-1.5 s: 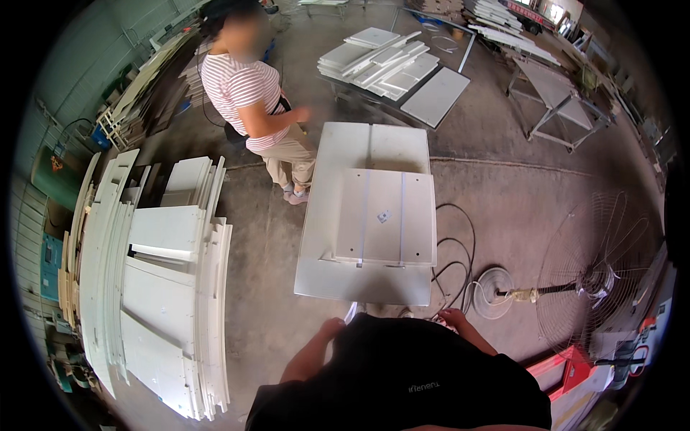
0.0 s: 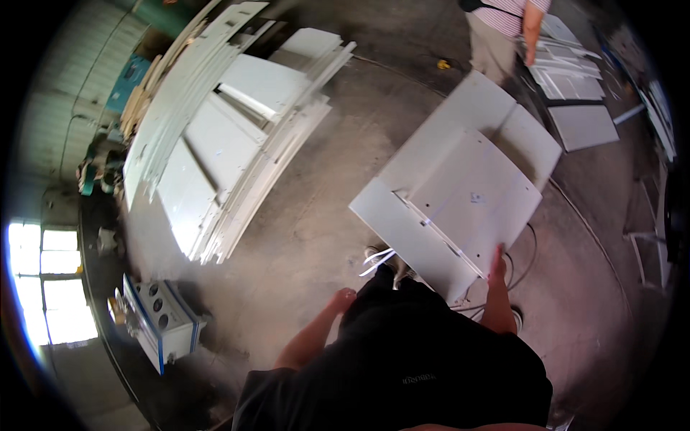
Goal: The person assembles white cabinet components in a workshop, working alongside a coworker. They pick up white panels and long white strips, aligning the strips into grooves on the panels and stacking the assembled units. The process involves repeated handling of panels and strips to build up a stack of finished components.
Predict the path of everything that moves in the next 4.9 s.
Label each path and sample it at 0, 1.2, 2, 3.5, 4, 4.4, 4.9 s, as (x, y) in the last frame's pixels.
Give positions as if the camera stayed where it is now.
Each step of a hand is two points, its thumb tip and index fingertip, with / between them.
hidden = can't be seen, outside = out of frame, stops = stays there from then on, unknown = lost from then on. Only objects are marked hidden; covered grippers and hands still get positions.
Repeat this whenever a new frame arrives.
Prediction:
strapped bundle of square white panels: (472, 203) (364, 197) (327, 93) (307, 42) (306, 42) (300, 39) (300, 39)
left hand: (355, 295)/(355, 293) (310, 202)/(322, 210) (285, 104)/(294, 114) (316, 44)/(317, 47) (325, 31)/(325, 33) (336, 10)/(338, 15) (349, 22)/(350, 27)
right hand: (500, 246)/(490, 251) (415, 222)/(414, 226) (368, 88)/(368, 98) (323, 30)/(330, 33) (319, 31)/(327, 35) (322, 18)/(325, 21) (331, 11)/(330, 16)

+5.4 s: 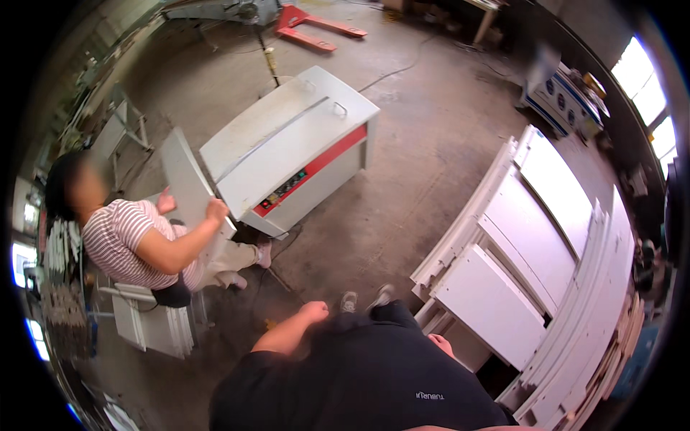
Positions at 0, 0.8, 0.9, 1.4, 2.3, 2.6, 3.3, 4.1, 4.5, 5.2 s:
left hand: (328, 313)/(327, 312) (374, 257)/(371, 257) (374, 247)/(372, 248) (378, 137)/(376, 139) (373, 105)/(366, 109) (371, 100)/(367, 107) (369, 92)/(370, 97) (363, 100)/(361, 108) (364, 92)/(361, 103) (362, 93)/(359, 106)
right hand: (429, 337)/(428, 338) (462, 216)/(460, 221) (462, 209)/(462, 212) (477, 156)/(479, 161) (416, 77)/(417, 80) (386, 55)/(387, 58) (331, 60)/(333, 62) (333, 62)/(334, 65) (341, 56)/(342, 59) (338, 59)/(339, 62)

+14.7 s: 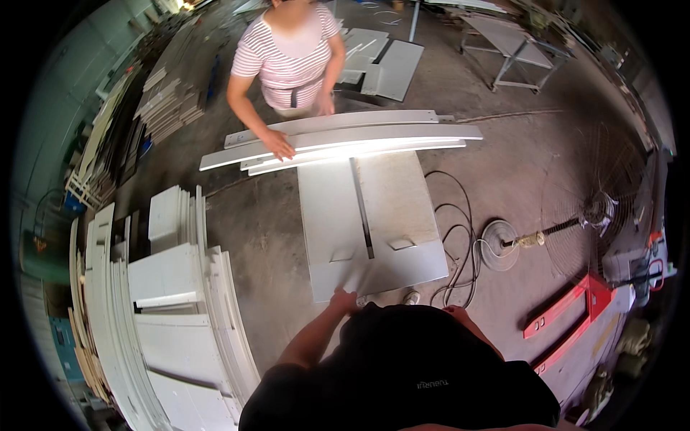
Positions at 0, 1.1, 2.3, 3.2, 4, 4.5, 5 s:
bundle of long white boards: (343, 138) (343, 138) (343, 138) (343, 138) (390, 194) (400, 187) (406, 184)
left hand: (360, 308)/(353, 297) (362, 309)/(353, 297) (356, 308)/(352, 298) (347, 324)/(341, 316) (359, 340)/(354, 337) (358, 343)/(352, 341) (368, 325)/(364, 323)
right hand: (442, 312)/(443, 311) (440, 316)/(443, 316) (432, 323)/(434, 323) (452, 245)/(454, 251) (481, 215)/(472, 221) (466, 212)/(459, 220) (458, 216)/(464, 229)

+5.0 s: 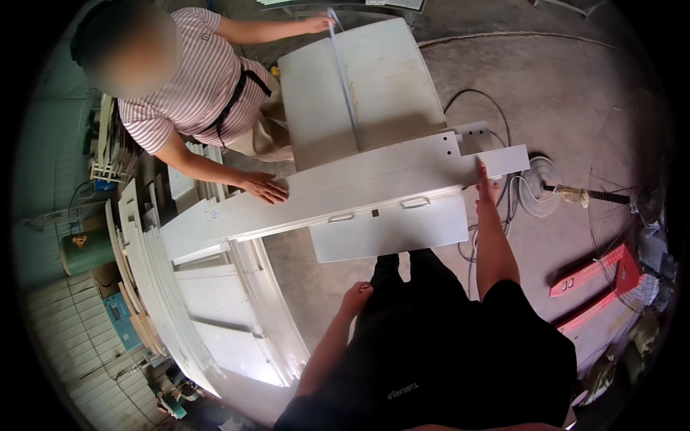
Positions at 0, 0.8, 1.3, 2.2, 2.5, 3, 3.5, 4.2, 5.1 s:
bundle of long white boards: (364, 181) (353, 173) (355, 176) (347, 179) (348, 178) (350, 173) (350, 175) (345, 169) (340, 171)
left hand: (371, 290)/(368, 285) (370, 316)/(368, 312) (409, 322)/(404, 320) (404, 309)/(402, 306) (403, 305)/(401, 302) (401, 306)/(401, 305) (404, 306)/(403, 306) (417, 315)/(416, 312) (421, 316)/(420, 313)
right hand: (483, 167)/(491, 180) (446, 184)/(446, 151) (445, 186)/(442, 156) (445, 184)/(446, 159) (445, 185)/(445, 159) (447, 178)/(447, 159) (448, 183)/(446, 154) (449, 183)/(450, 160) (449, 184)/(450, 160)

